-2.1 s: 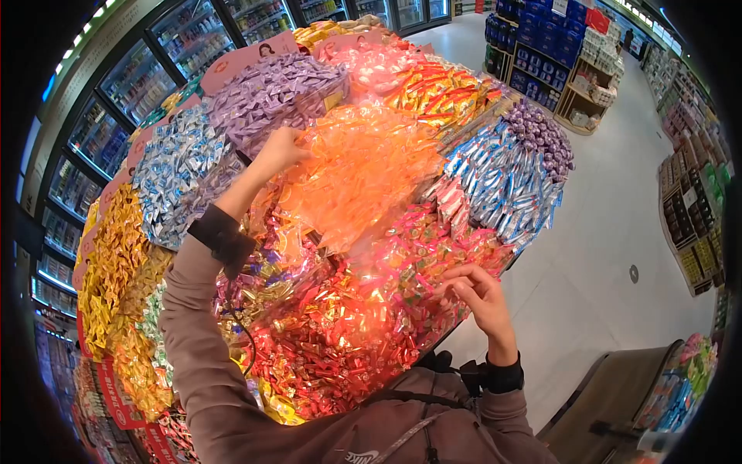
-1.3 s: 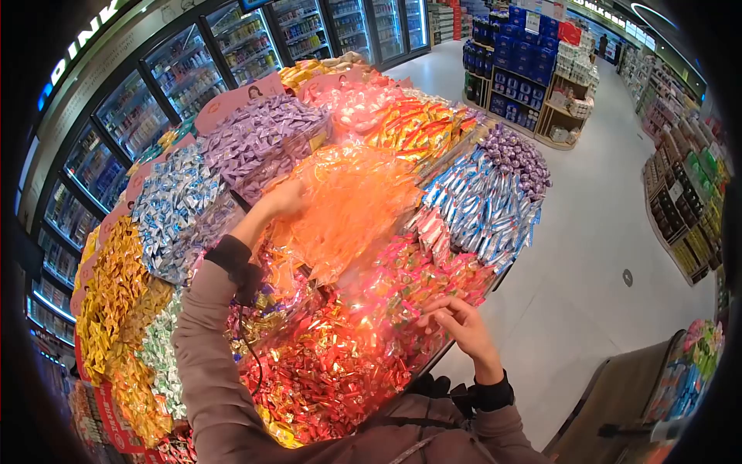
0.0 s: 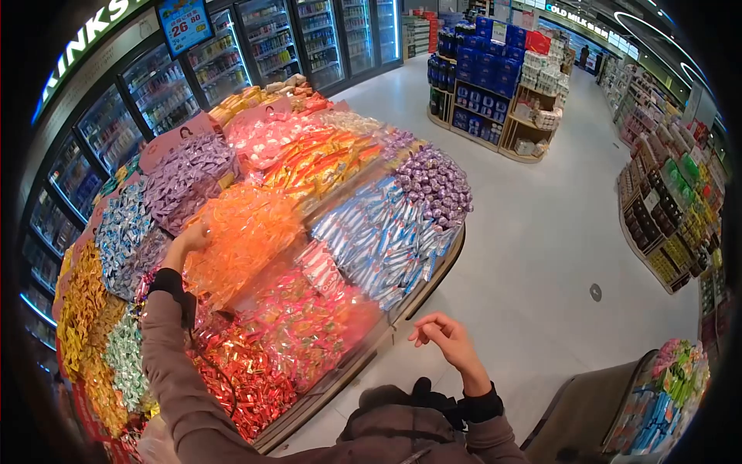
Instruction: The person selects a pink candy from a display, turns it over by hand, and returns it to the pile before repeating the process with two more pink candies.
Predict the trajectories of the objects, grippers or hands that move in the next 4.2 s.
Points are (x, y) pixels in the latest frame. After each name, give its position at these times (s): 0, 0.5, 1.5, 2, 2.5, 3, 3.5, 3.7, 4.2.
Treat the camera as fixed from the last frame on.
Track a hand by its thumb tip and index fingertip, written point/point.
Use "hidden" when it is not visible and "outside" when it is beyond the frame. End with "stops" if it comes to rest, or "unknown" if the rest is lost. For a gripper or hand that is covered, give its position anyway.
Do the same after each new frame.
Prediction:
pink-wrapped white candy: hidden hidden hidden (293, 134) (326, 184) (331, 173) (332, 178) (323, 171) hidden
left hand: (209, 237)/(209, 232) (189, 226)/(184, 216) (282, 159)/(274, 152) (288, 139)/(285, 135) (299, 192)/(306, 186) (314, 169)/(318, 171) (322, 175)/(327, 172) (316, 171)/(318, 165) (253, 118)/(254, 113)
right hand: (425, 325)/(417, 325) (413, 272)/(405, 273) (369, 213)/(363, 217) (354, 195)/(347, 200) (337, 171)/(330, 185) (340, 173)/(333, 173) (334, 193)/(330, 195) (339, 189)/(332, 192) (355, 191)/(349, 194)

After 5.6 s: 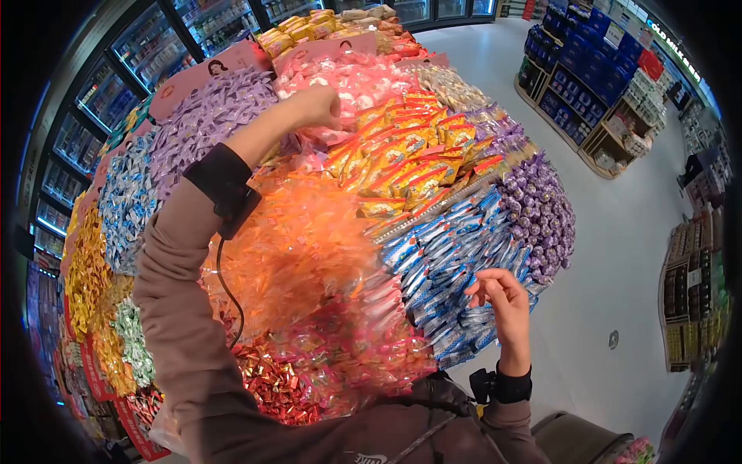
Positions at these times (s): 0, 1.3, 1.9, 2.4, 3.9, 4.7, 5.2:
pink-wrapped white candy: hidden (367, 110) (530, 315) (548, 333) (551, 275) (617, 176) (581, 130)
left hand: (333, 128)/(327, 116) (373, 128)/(362, 102) (535, 317)/(535, 306) (550, 326)/(548, 319) (545, 284)/(542, 275) (622, 183)/(615, 178) (584, 138)/(574, 134)
right hand: (490, 281)/(477, 274) (507, 312)/(494, 304) (533, 329)/(526, 311) (546, 342)/(539, 341) (561, 266)/(557, 272) (620, 171)/(615, 171) (584, 123)/(580, 125)

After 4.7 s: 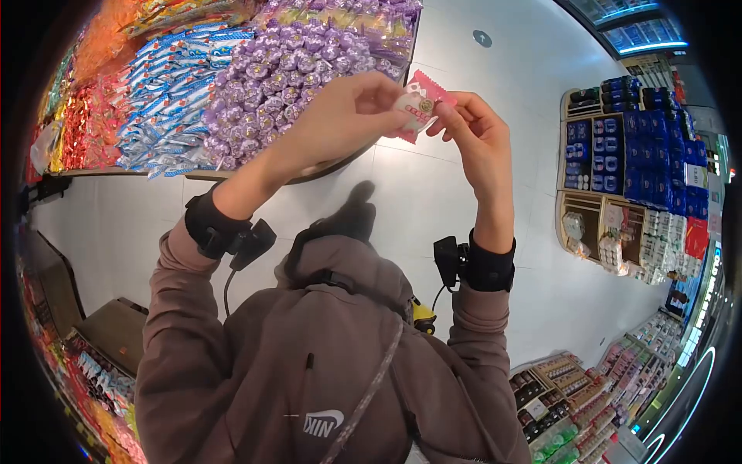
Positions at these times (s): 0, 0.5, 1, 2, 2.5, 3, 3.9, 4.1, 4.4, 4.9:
pink-wrapped white candy: (419, 107) (462, 28) outside outside outside outside hidden hidden hidden hidden
left hand: (406, 120)/(408, 105) (449, 34)/(443, 26) outside outside outside outside outside outside outside outside
right hand: (440, 106)/(434, 101) (478, 23)/(472, 25) outside outside outside outside unknown

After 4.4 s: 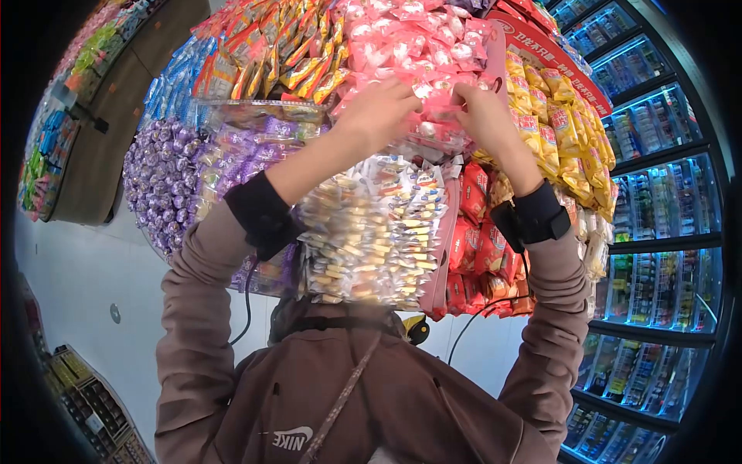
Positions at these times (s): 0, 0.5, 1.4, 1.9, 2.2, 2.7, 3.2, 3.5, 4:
pink-wrapped white candy: hidden hidden (425, 111) (420, 196) (421, 209) (408, 210) (415, 216) (423, 229) (503, 146)
left hand: (407, 127)/(412, 110) (393, 127)/(401, 110) (422, 99)/(419, 97) (407, 177)/(406, 177) (393, 214)/(399, 201) (401, 207)/(406, 193) (404, 207)/(400, 213) (421, 227)/(418, 226) (454, 132)/(455, 118)
right hand: (458, 109)/(459, 99) (437, 107)/(438, 103) (465, 157)/(464, 148) (418, 211)/(427, 207) (423, 229)/(430, 203) (430, 224)/(435, 204) (425, 226)/(428, 217) (426, 235)/(429, 216) (504, 151)/(512, 145)

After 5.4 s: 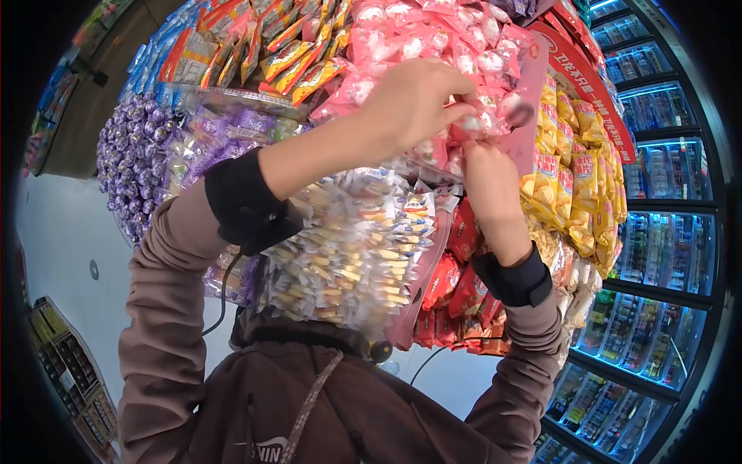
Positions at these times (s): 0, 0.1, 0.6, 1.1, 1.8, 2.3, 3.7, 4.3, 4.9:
pink-wrapped white candy: (473, 118) (471, 117) (437, 189) (427, 211) (428, 238) (465, 155) hidden hidden hidden
left hand: (470, 112)/(465, 100) (464, 107)/(455, 95) (405, 187)/(404, 185) (409, 231)/(405, 218) (410, 258)/(410, 231) (425, 155)/(439, 144) (458, 173)/(470, 160) (449, 174)/(458, 159) (418, 158)/(438, 143)
right hand: (473, 160)/(472, 156) (479, 159)/(477, 157) (471, 187)/(464, 180) (457, 206)/(452, 208) (442, 239)/(445, 218) (492, 182)/(492, 174) (498, 154)/(502, 143) (483, 158)/(484, 154) (467, 268)/(476, 246)

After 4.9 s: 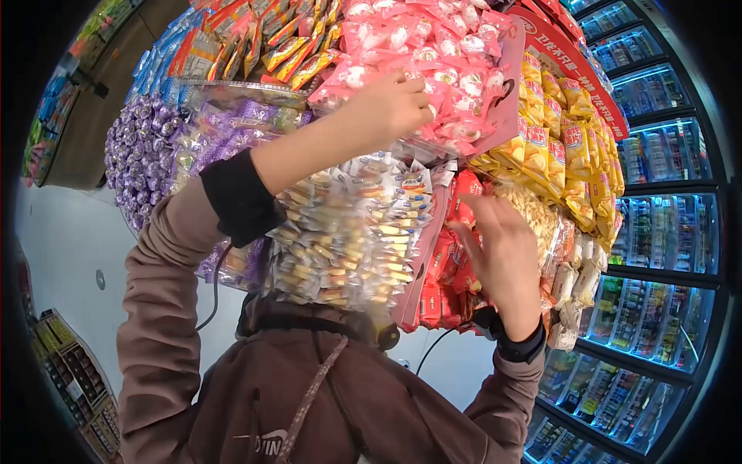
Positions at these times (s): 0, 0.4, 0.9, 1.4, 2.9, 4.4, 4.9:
pink-wrapped white candy: hidden hidden hidden hidden hidden (399, 94) (408, 279)
left hand: (409, 130)/(427, 116) (436, 126)/(442, 114) (427, 127)/(433, 119) (439, 135)/(436, 125) (452, 123)/(448, 113) (376, 126)/(389, 107) (401, 285)/(415, 264)
right hand: (463, 224)/(469, 201) (442, 273)/(448, 260) (445, 272)/(448, 260) (436, 271)/(441, 257) (410, 285)/(410, 260) (419, 285)/(424, 262) (400, 290)/(408, 267)

